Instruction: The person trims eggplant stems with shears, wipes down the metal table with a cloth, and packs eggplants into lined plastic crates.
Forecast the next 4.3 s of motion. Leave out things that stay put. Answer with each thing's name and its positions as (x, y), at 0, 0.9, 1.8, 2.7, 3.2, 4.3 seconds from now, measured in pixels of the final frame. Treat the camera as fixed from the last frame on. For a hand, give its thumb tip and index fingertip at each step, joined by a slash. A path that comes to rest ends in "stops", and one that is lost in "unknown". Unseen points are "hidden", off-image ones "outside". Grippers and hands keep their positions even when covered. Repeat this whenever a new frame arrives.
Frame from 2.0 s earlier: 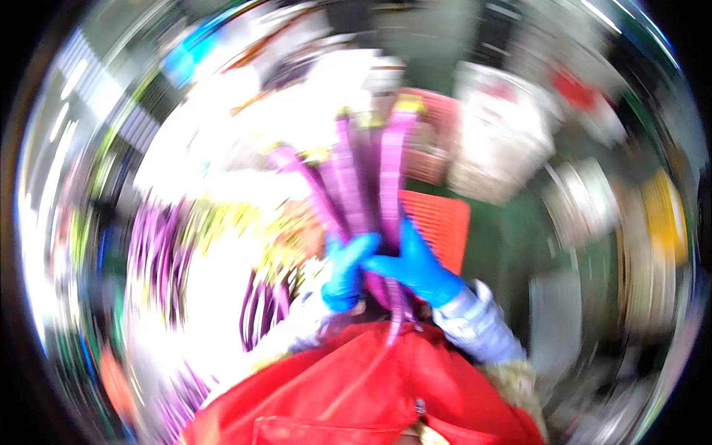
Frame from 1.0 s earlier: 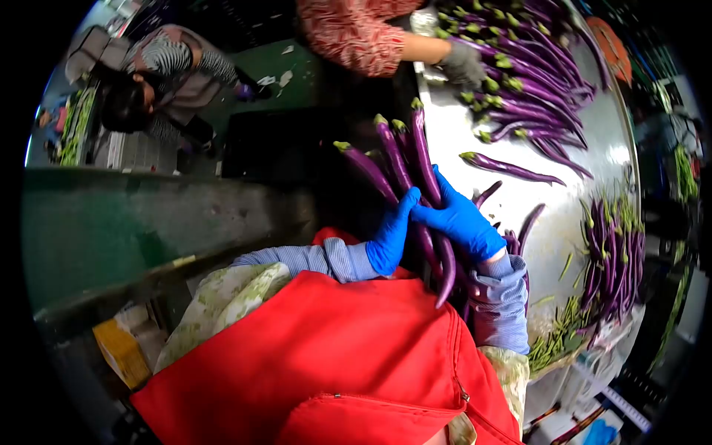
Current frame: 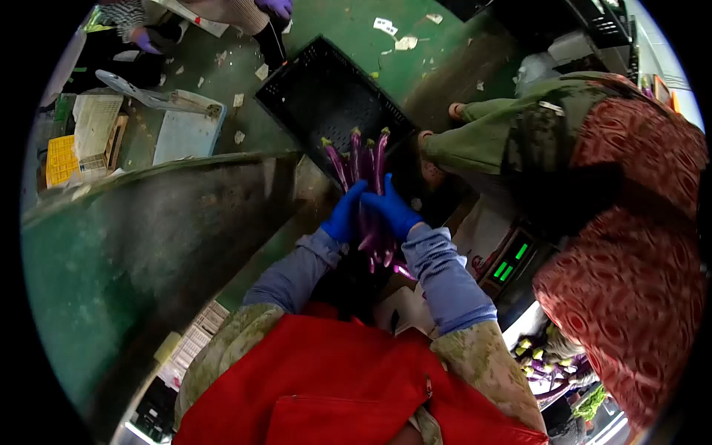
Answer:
bunch of purple eggplants: (365, 187) (343, 140) (326, 108) hidden hidden hidden
red-handled shears: hidden hidden hidden (355, 443) (355, 443) outside
left hand: (360, 185)/(382, 189) (337, 127)/(347, 127) (335, 208)/(334, 215) (419, 434)/(424, 433) outside (485, 387)/(495, 396)
right hand: (365, 195)/(374, 178) (340, 135)/(352, 118) (350, 256)/(354, 243) outside outside outside

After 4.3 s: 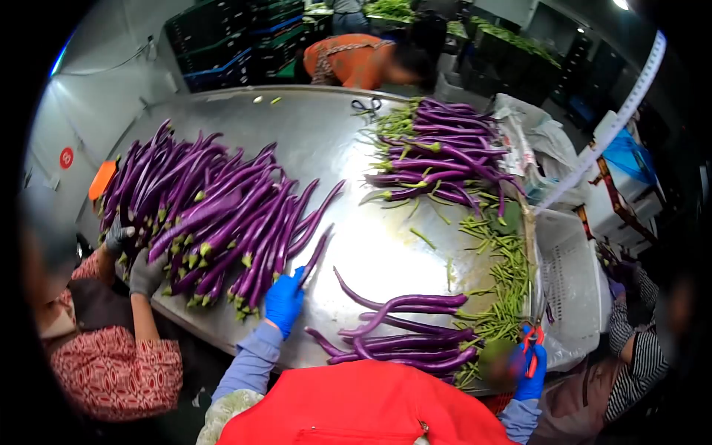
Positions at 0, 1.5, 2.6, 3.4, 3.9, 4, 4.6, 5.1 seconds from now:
red-handled shears: (535, 337) (501, 347) (493, 328) (507, 329) (499, 331) (499, 336) stops
pair of purple eggplants: (403, 304) (422, 287) (440, 282) (405, 257) (316, 230) (290, 223) (232, 188) (229, 217)
left hand: (299, 289)/(302, 267) (428, 306)/(441, 280) (438, 297)/(450, 270) (421, 248)/(427, 232) (316, 199)/(328, 195) (303, 198)/(306, 191) (215, 186)/(215, 178) (284, 251)/(279, 238)
right hand: (538, 347)/(528, 329) (495, 360)/(495, 336) (485, 348)/(484, 328) (498, 338)/(497, 318) (491, 343)/(490, 321) (493, 345)/(492, 323) (497, 348)/(499, 325) (497, 347)/(498, 323)

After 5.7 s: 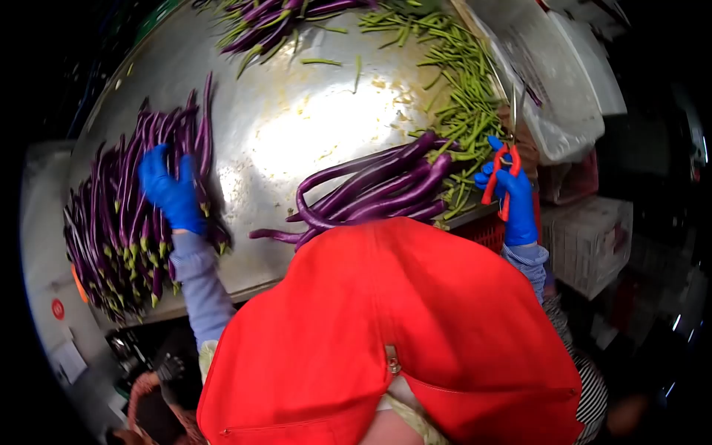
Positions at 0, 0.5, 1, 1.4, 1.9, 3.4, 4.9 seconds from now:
red-handled shears: (508, 158) (506, 180) (491, 167) (480, 163) (452, 156) (449, 140) (464, 135)
pair of purple eggplants: (362, 167) (372, 145) (400, 162) (365, 109) (319, 90) (337, 125) (131, 184)
left hand: (183, 155)/(163, 141) (374, 160)/(369, 150) (402, 177)/(403, 164) (361, 125)/(363, 96) (318, 115)/(308, 88) (333, 153)/(329, 123) (117, 169)/(121, 157)
right hand: (498, 172)/(496, 145) (496, 191)/(497, 165) (483, 182)/(482, 163) (475, 187)/(475, 153) (455, 184)/(451, 146) (449, 165)/(438, 139) (455, 152)/(444, 118)

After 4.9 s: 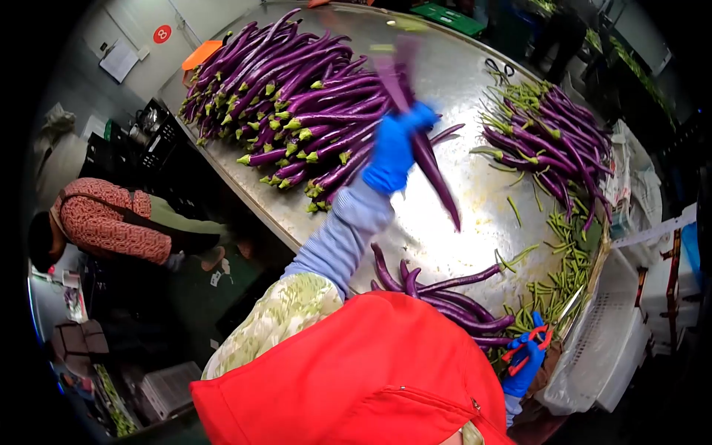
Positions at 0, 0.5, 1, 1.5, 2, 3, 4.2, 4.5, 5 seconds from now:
red-handled shears: (540, 336) (536, 335) (528, 352) (519, 371) (523, 372) (523, 329) (523, 337) (521, 334) (519, 329)
pair of purple eggplants: (414, 128) (338, 90) hidden hidden hidden hidden hidden hidden hidden
blemished curved eggplant: (454, 281) (454, 281) (454, 281) (454, 281) (454, 281) (472, 280) (417, 198) (412, 186) (426, 199)
left hand: (426, 110)/(428, 106) (316, 87)/(321, 84) (293, 156)/(293, 147) (478, 309)/(493, 292) (473, 249)/(468, 252) (466, 293)/(470, 281) (409, 170)/(426, 164) (401, 164)/(412, 154) (410, 170)/(422, 163)
right hand: (529, 340)/(539, 318) (525, 338)/(537, 315) (522, 350)/(532, 335) (512, 372)/(523, 360) (511, 374)/(524, 361) (511, 342)/(526, 322) (508, 342)/(521, 324) (508, 339)/(522, 321) (504, 333)/(512, 314)

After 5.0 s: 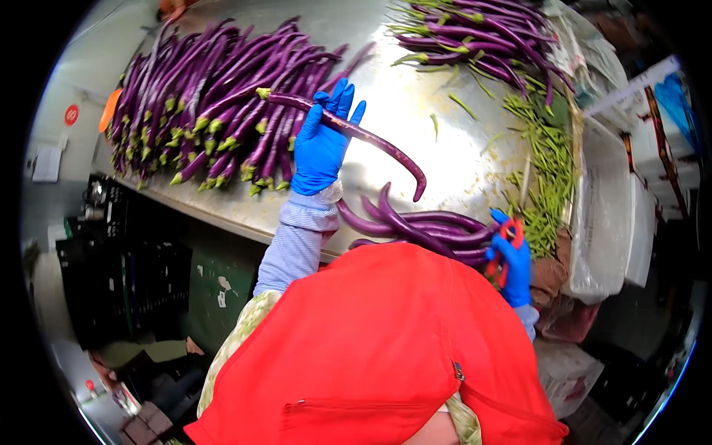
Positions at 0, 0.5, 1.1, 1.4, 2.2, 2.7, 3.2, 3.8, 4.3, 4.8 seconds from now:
red-handled shears: (513, 228) (496, 208) (488, 210) (484, 214) (509, 214) (457, 198) (482, 199) (543, 314) (535, 278) (500, 253)
blemished curved eggplant: (350, 128) (417, 156) (408, 152) (409, 157) (426, 157) (212, 266) hidden hidden hidden hidden
long purple eggplant: hidden hidden hidden hidden hidden hidden hidden (487, 233) (445, 201) (443, 192)
left hand: (314, 106)/(323, 93) (388, 127)/(399, 117) (418, 158)/(409, 123) (409, 151)/(411, 134) (403, 147)/(415, 138) (208, 274)/(203, 261) (216, 310)/(216, 300) (477, 256)/(486, 224) (449, 215)/(446, 207) (450, 206)/(449, 198)
right hand: (497, 238)/(499, 214) (474, 227)/(480, 195) (469, 227)/(472, 197) (465, 229)/(470, 200) (494, 224)/(493, 200) (448, 207)/(437, 181) (463, 208)/(464, 178) (536, 311)/(544, 297) (521, 281)/(528, 262) (497, 275)/(504, 253)

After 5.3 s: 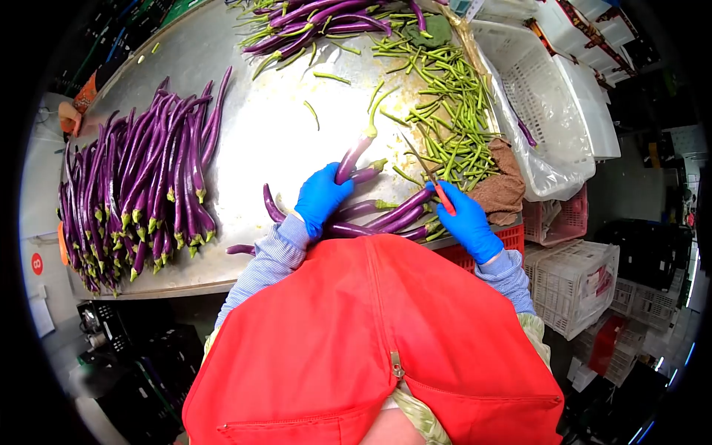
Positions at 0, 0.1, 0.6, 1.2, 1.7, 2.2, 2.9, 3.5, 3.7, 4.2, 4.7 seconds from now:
red-handled shears: (437, 189) (436, 188) (438, 183) (434, 171) (437, 183) (467, 195) (446, 209) (404, 195) (402, 194) (432, 182) (423, 175)
long purple eggplant: (345, 169) (353, 173) (354, 175) (108, 183) (129, 163) hidden hidden hidden hidden hidden hidden
long purple eggplant: (360, 177) (367, 179) (365, 184) (264, 192) (264, 192) (264, 192) (327, 190) (317, 190) (319, 194) (135, 131) (114, 189)
long purple eggplant: (356, 210) (356, 210) (356, 210) (356, 210) (356, 210) (356, 210) (334, 183) (326, 163) (331, 165) (140, 102) (110, 180)
left hand: (350, 185)/(348, 170) (357, 188)/(353, 173) (362, 191)/(365, 173) (95, 202)/(99, 191) (110, 186)/(123, 182) (257, 196)/(257, 167) (351, 189)/(343, 182) (344, 172)/(336, 166) (347, 176)/(338, 169) (96, 126)/(96, 119) (85, 208)/(98, 193)
right hand: (437, 210)/(435, 184) (441, 206)/(440, 177) (442, 197)/(440, 178) (425, 191)/(424, 166) (425, 197)/(425, 170) (454, 203)/(459, 179) (435, 227)/(432, 204) (402, 215)/(403, 190) (402, 215)/(400, 194) (420, 196)/(418, 176) (411, 192)/(410, 166)

